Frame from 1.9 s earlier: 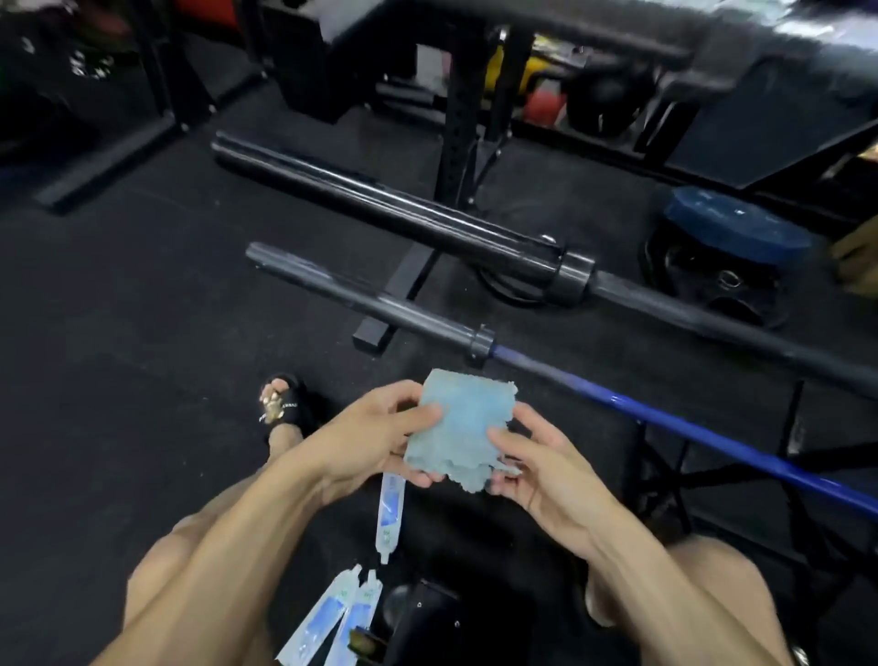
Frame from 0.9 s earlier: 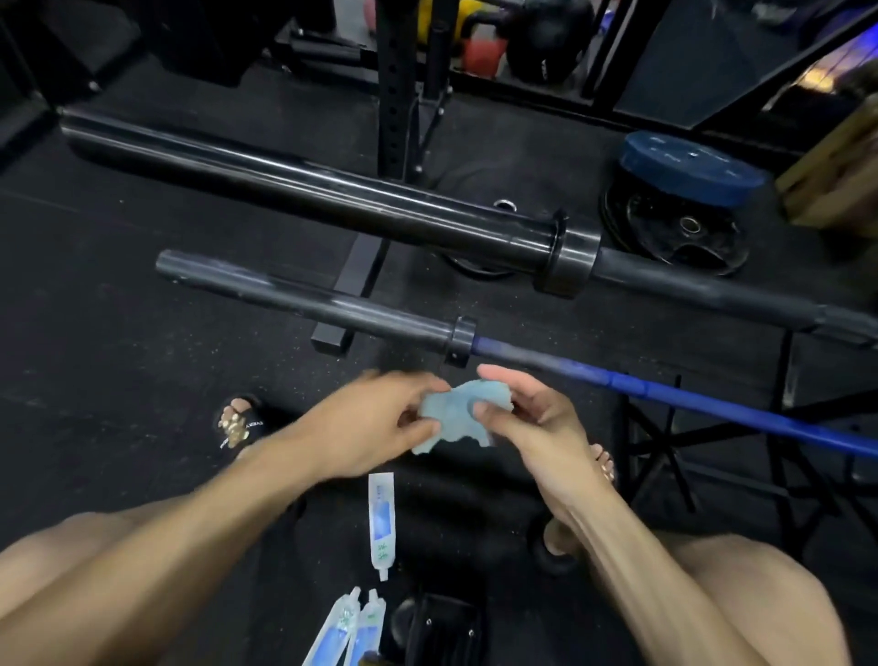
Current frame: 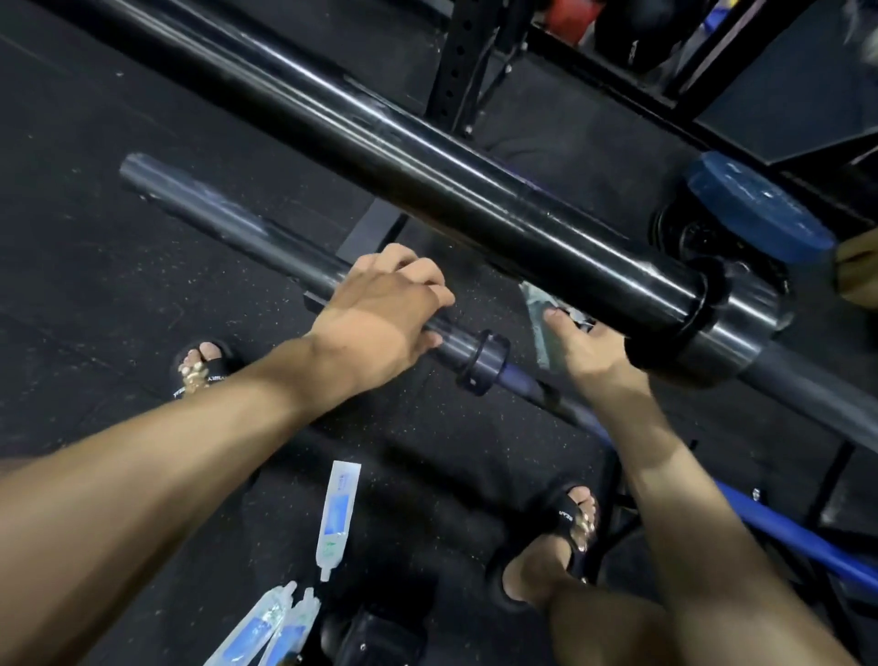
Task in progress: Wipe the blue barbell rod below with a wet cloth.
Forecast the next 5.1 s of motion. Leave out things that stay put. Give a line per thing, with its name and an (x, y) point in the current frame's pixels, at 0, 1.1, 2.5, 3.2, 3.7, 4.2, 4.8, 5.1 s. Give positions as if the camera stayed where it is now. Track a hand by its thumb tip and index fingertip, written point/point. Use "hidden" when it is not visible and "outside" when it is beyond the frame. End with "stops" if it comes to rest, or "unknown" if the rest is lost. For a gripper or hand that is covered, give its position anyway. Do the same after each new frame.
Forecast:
light blue wet cloth: (545, 313) (481, 328) (503, 318) (494, 330) (477, 383) (525, 319) (486, 343) (491, 343)
left hand: (444, 329)/(457, 292) (452, 346)/(465, 310) (460, 319)/(466, 300) (458, 355)/(472, 319) (456, 351)/(474, 316) (458, 359)/(475, 322) (456, 347)/(470, 318) (462, 333)/(472, 311)
right hand: (541, 309)/(540, 304) (497, 329)/(484, 336) (500, 326)/(496, 327) (512, 335)/(491, 337) (489, 398)/(461, 386) (541, 312)/(525, 316) (511, 354)/(487, 327) (515, 356)/(495, 330)

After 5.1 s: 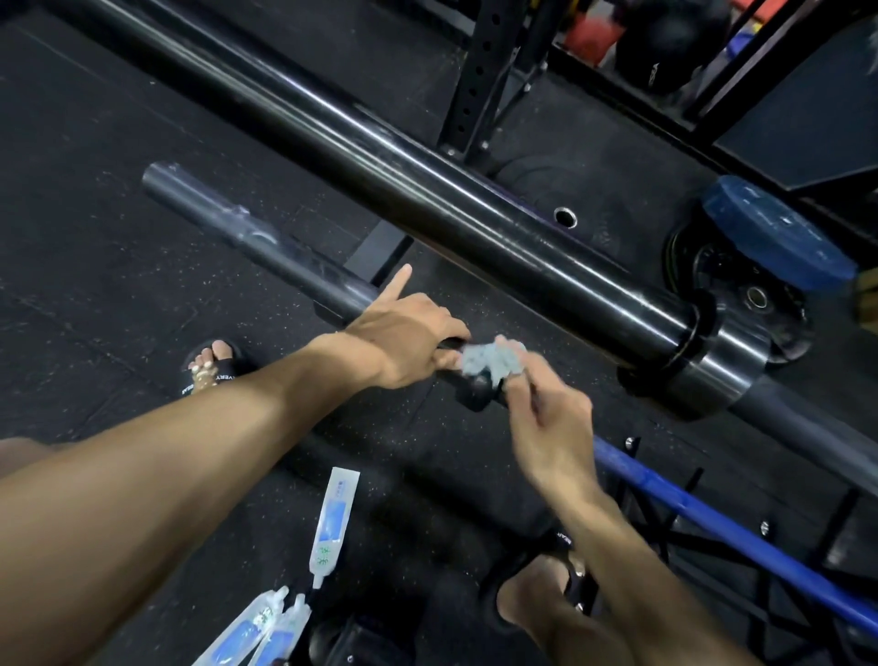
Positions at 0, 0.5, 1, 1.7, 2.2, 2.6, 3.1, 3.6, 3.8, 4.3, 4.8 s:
light blue wet cloth: (490, 361) (469, 394) (467, 405) (439, 431) (487, 345) (495, 356) (488, 363) (477, 353) (479, 385) (490, 357) (486, 364)
left hand: (462, 350)/(474, 327) (447, 365)/(478, 331) (451, 368)/(478, 328) (461, 367)/(476, 328) (450, 365)/(465, 334) (454, 362)/(473, 328) (455, 361)/(473, 328) (453, 363)/(472, 329) (453, 369)/(473, 330) (433, 383)/(464, 344) (449, 375)/(470, 332)
right hand: (513, 375)/(494, 348) (493, 401)/(471, 380) (480, 418)/(457, 388) (458, 423)/(445, 431) (506, 355)/(485, 337) (511, 356)/(492, 339) (461, 375)/(478, 351) (489, 353)/(472, 339) (471, 406)/(455, 390) (491, 357)/(467, 348) (490, 377)/(470, 371)

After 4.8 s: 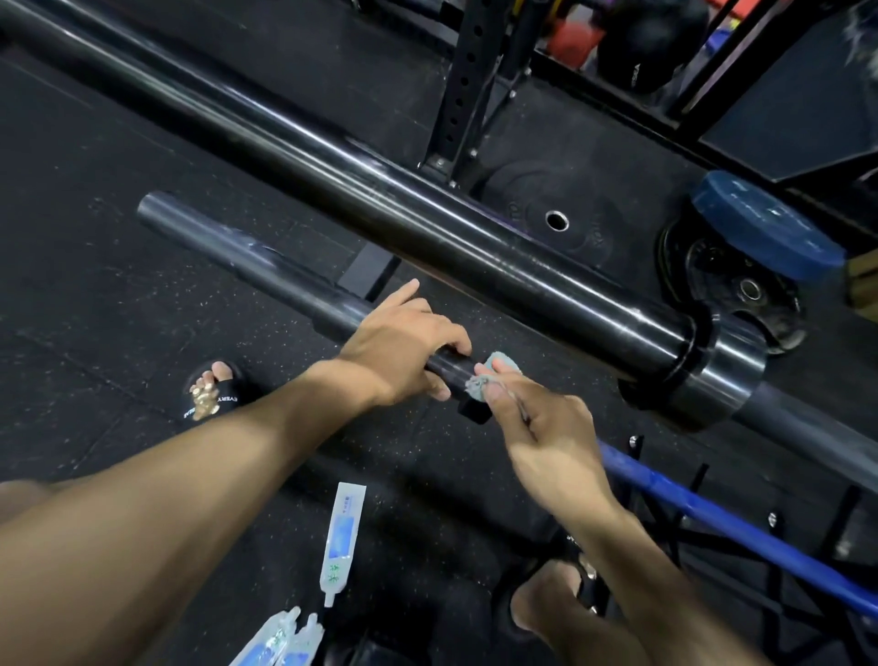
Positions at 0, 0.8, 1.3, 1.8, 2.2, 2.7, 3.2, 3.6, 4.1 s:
light blue wet cloth: (488, 376) (479, 379) (448, 417) (544, 347) (494, 344) (507, 396) (408, 287) (485, 355) (479, 362)
left hand: (451, 388)/(470, 344) (453, 384)/(473, 343) (451, 388)/(471, 341) (440, 387)/(473, 336) (451, 398)/(464, 345) (507, 395)/(503, 352) (404, 282)/(399, 265) (460, 357)/(483, 332) (448, 380)/(469, 372)
right hand: (493, 390)/(473, 384) (488, 384)/(466, 390) (443, 435)/(438, 434) (561, 342)/(553, 341) (506, 348)/(505, 386) (528, 337)/(509, 359) (469, 407)/(495, 358) (461, 424)/(497, 361) (458, 426)/(496, 368)

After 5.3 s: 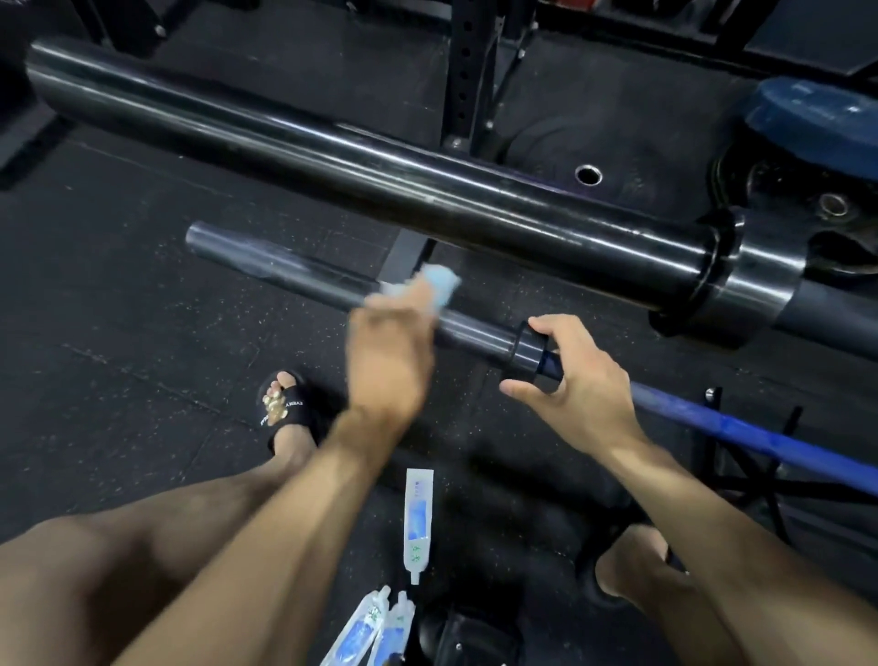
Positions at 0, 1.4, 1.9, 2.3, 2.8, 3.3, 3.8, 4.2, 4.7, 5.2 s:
light blue wet cloth: (432, 286) (471, 327) (436, 311) (405, 276) (493, 346) (418, 342) (439, 312) (451, 294) (498, 313) (518, 313)
left hand: (414, 310)/(429, 281) (470, 288)/(457, 293) (415, 308)/(422, 280) (387, 290)/(381, 277) (481, 352)/(491, 317) (438, 292)/(424, 315) (439, 234)/(432, 243) (432, 296)/(427, 278) (468, 332)/(467, 313) (491, 356)/(492, 331)
right hand: (500, 386)/(533, 325) (501, 386)/(530, 339) (494, 392)/(527, 330) (498, 406)/(535, 344) (498, 394)/(529, 336) (498, 386)/(529, 337) (495, 388)/(529, 336) (507, 388)/(539, 339) (501, 398)/(528, 347) (509, 372)/(536, 314)

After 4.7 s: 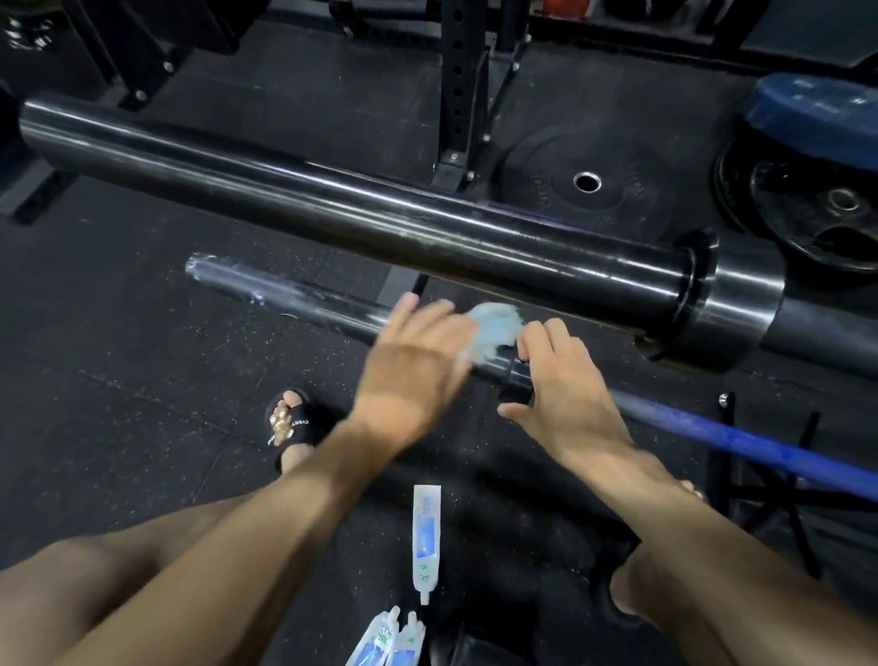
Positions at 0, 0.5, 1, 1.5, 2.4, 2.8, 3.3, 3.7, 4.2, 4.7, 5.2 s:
light blue wet cloth: (491, 330) (512, 329) (493, 326) (366, 292) (313, 319) (232, 457) outside (386, 546) (378, 446) (371, 435) (401, 383)
left hand: (461, 350)/(462, 330) (486, 373)/(487, 348) (481, 362)/(486, 351) (372, 325)/(367, 304) (272, 262)/(322, 297) (186, 397)/(210, 442) outside/(239, 634) (303, 509)/(325, 547) (361, 469)/(398, 398) (397, 374)/(399, 387) (366, 329)/(387, 327)
right hand: (498, 416)/(521, 364) (504, 389)/(530, 329) (498, 390)/(528, 354) (489, 399)/(517, 342) (383, 285)/(375, 294) (232, 457)/(273, 432) (378, 616)/(347, 663) (444, 458)/(437, 499) (399, 392)/(377, 400) (391, 352)/(406, 353) (404, 372)/(423, 384)

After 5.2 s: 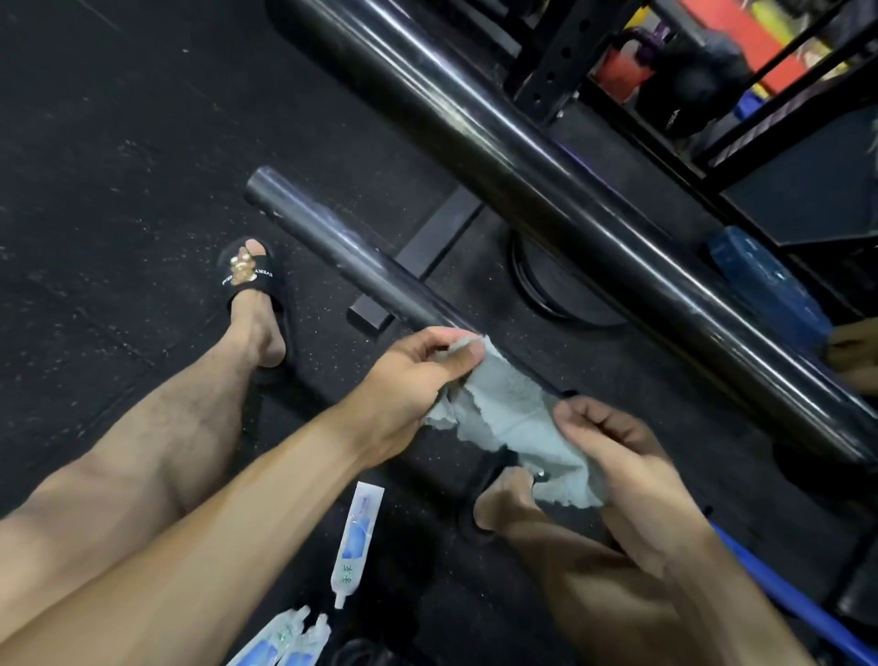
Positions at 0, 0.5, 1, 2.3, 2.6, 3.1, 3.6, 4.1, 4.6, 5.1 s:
light blue wet cloth: (512, 417) (539, 471) (502, 431) (363, 277) (475, 356) (343, 257) (397, 304) (413, 311) (268, 189) (283, 199)
left hand: (480, 347)/(485, 347) (458, 392)/(455, 387) (478, 409)/(486, 412) (258, 258)/(282, 248) (230, 192)/(242, 164) (204, 128)/(267, 169) (201, 127)/(268, 159) (193, 124)/(266, 164) (183, 124)/(262, 164) (181, 133)/(268, 178)
right hand: (550, 418)/(543, 429) (547, 443)/(537, 431) (524, 416)/(512, 385) (370, 275)/(398, 261) (482, 356)/(501, 326) (350, 246)/(376, 258) (388, 304)/(431, 289) (393, 321)/(431, 284) (247, 192)/(300, 195) (283, 219)/(331, 219)

